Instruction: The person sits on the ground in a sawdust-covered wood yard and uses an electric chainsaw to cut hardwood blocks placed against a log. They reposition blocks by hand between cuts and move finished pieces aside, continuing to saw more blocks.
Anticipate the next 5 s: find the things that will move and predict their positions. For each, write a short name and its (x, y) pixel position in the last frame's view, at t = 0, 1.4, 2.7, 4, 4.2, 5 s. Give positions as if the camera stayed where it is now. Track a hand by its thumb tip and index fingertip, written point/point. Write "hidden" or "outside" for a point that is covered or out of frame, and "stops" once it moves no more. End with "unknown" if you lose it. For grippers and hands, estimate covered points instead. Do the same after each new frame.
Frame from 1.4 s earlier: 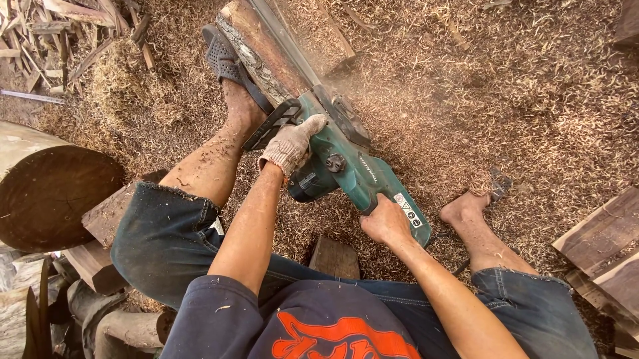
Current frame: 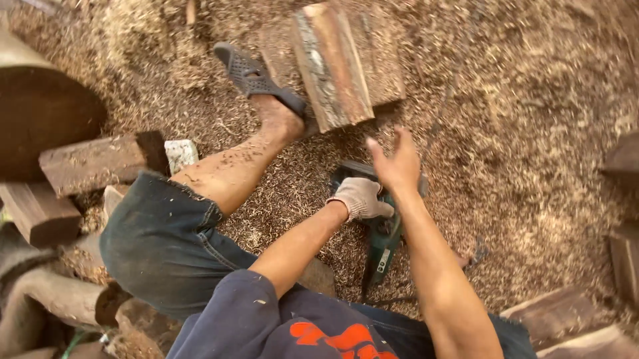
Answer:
teal electric chainsaw: (379, 219) (377, 209) (377, 209) (391, 220) (388, 217) (378, 206)
short log with bark strip: (332, 66) (367, 54) (589, 203) (591, 281) stops
left hand: (392, 207)/(364, 208) (311, 50)/(320, 48) (575, 217)/(565, 166) (413, 196)/(398, 168) (404, 201)/(391, 172) (485, 188)/(473, 141)
right hand: (369, 144)/(399, 130) (391, 55)/(395, 28) (590, 231)/(566, 210) outside outside outside

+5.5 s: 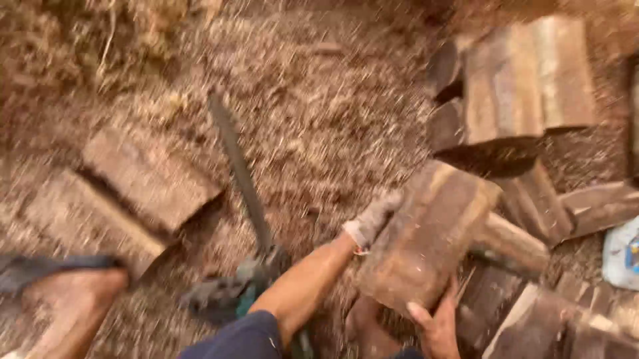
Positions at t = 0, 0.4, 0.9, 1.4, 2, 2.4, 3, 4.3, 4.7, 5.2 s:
teal electric chainsaw: (255, 289) (255, 289) (255, 289) (255, 289) (307, 295) (298, 285) (265, 275) (262, 275) stops
faceted brown hardwood block: (429, 237) (285, 243) (89, 224) (106, 236) (130, 282) stops
left hand: (397, 191)/(407, 190) (268, 214)/(274, 198) (139, 214)/(110, 224) (140, 214)/(124, 222) (309, 307)/(282, 305) (299, 297)/(279, 305) (254, 303)/(238, 315) (240, 297)/(227, 297) (237, 295)/(211, 294) (231, 296)/(215, 302)
right hand: (424, 307)/(450, 263) (298, 254)/(327, 202) (142, 236)/(146, 186) (257, 236)/(269, 210) (320, 335)/(334, 295) outside/(339, 338) (296, 340)/(312, 312) (296, 343)/(308, 320) (292, 346)/(306, 322) (283, 355)/(304, 332)

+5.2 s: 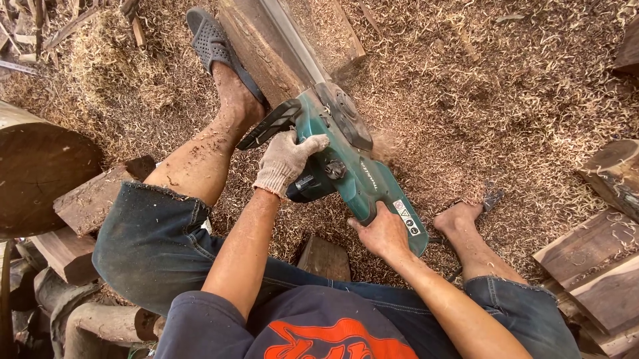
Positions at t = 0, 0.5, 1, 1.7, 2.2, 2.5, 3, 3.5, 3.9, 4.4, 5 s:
teal electric chainsaw: (339, 152) (341, 152) (341, 152) (342, 156) (348, 158) (346, 157) (342, 157) (341, 156) (343, 156) (347, 158) (352, 171)
left hand: (327, 141)/(303, 148) (326, 139)/(307, 151) (326, 138)/(307, 152) (339, 146)/(310, 153) (347, 152)/(313, 146) (342, 149)/(313, 147) (336, 145)/(306, 147) (337, 142)/(310, 148) (340, 144)/(310, 149) (348, 152)/(322, 153) (354, 171)/(331, 170)
right hand: (348, 222)/(372, 213) (341, 232)/(372, 218) (339, 236)/(374, 218) (357, 221)/(372, 211) (364, 218)/(377, 205) (361, 219)/(377, 206) (354, 220)/(373, 211) (354, 220)/(374, 209) (358, 216)/(373, 203) (361, 218)/(376, 202) (368, 228)/(381, 211)

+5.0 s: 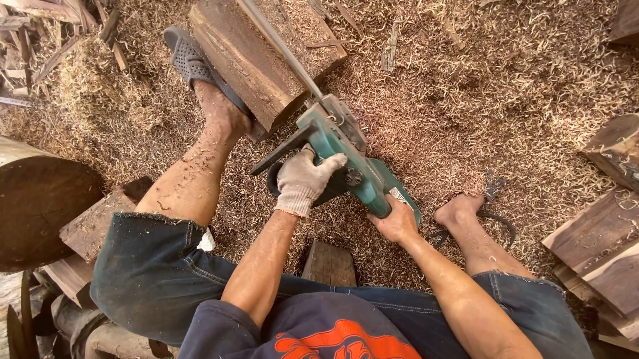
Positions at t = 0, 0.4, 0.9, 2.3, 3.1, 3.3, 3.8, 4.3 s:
teal electric chainsaw: (344, 162) (342, 158) (341, 154) hidden (316, 207) (316, 207) (316, 207) (372, 193)
faceted brown hardwood block: (248, 62) (248, 62) (248, 62) (255, 74) (288, 72) (286, 75) (291, 53) (291, 53)
left hand: (345, 160)/(323, 163) (337, 149)/(303, 147) (334, 145)/(303, 146) (268, 93)/(253, 102) (264, 78)/(248, 88) (265, 81)/(249, 89) (349, 125)/(340, 121) (421, 200)/(413, 188)
right hand: (369, 217)/(381, 199) (373, 214)/(379, 198) (372, 213)/(378, 196) (301, 101)/(318, 55) (295, 57)/(322, 40) (290, 65)/(321, 49) unknown

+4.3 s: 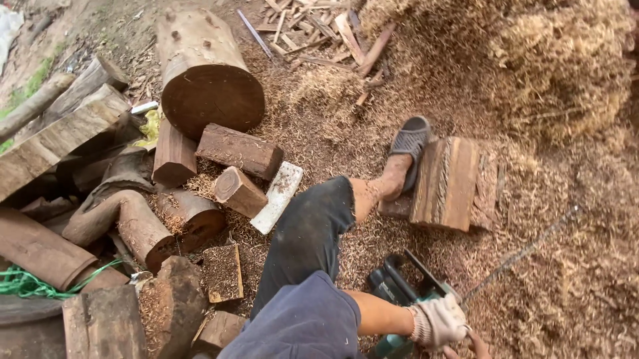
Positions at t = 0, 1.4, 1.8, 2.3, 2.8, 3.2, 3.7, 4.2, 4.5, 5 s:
teal electric chainsaw: (409, 304) (426, 324) (426, 280) (420, 282) (420, 280) stops
left hand: (448, 344)/(449, 332) (472, 333)/(442, 319) (464, 297)/(437, 281) (459, 287)/(425, 273) (458, 273)/(424, 262) (457, 270)/(424, 263) (455, 266)/(430, 264) (453, 268)/(425, 262) (448, 264)/(419, 252) (448, 263)/(423, 259)
right hand: (444, 346)/(465, 325) outside (418, 354)/(436, 346) (413, 355)/(426, 344) (414, 352)/(423, 341) (414, 350)/(425, 344) (414, 350)/(428, 345) (417, 347)/(427, 340) stops

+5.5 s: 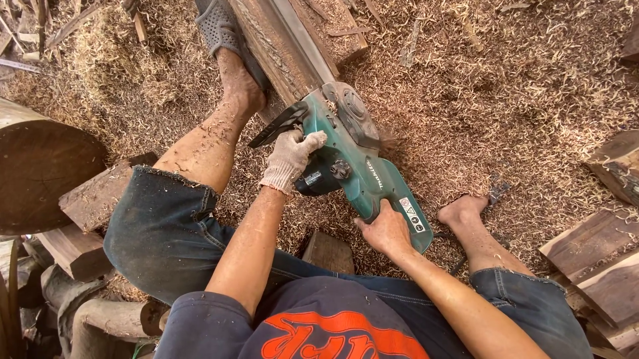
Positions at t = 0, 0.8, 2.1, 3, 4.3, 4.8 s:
teal electric chainsaw: (344, 153) (344, 151) (348, 151) (393, 173) (377, 191) (377, 191)
faceted brown hardwood block: (280, 46) (280, 46) (280, 46) (280, 46) outside outside
small wood offcut: hidden hidden hidden (486, 169) hidden outside
left hand: (325, 136)/(307, 152) (323, 132)/(311, 143) (338, 141)/(309, 142) (400, 181)/(374, 175) (317, 50)/(282, 59) (318, 35)/(314, 42)
right hand: (356, 222)/(377, 211) (344, 223)/(375, 216) (361, 213)/(379, 195) (396, 203)/(401, 199) unknown

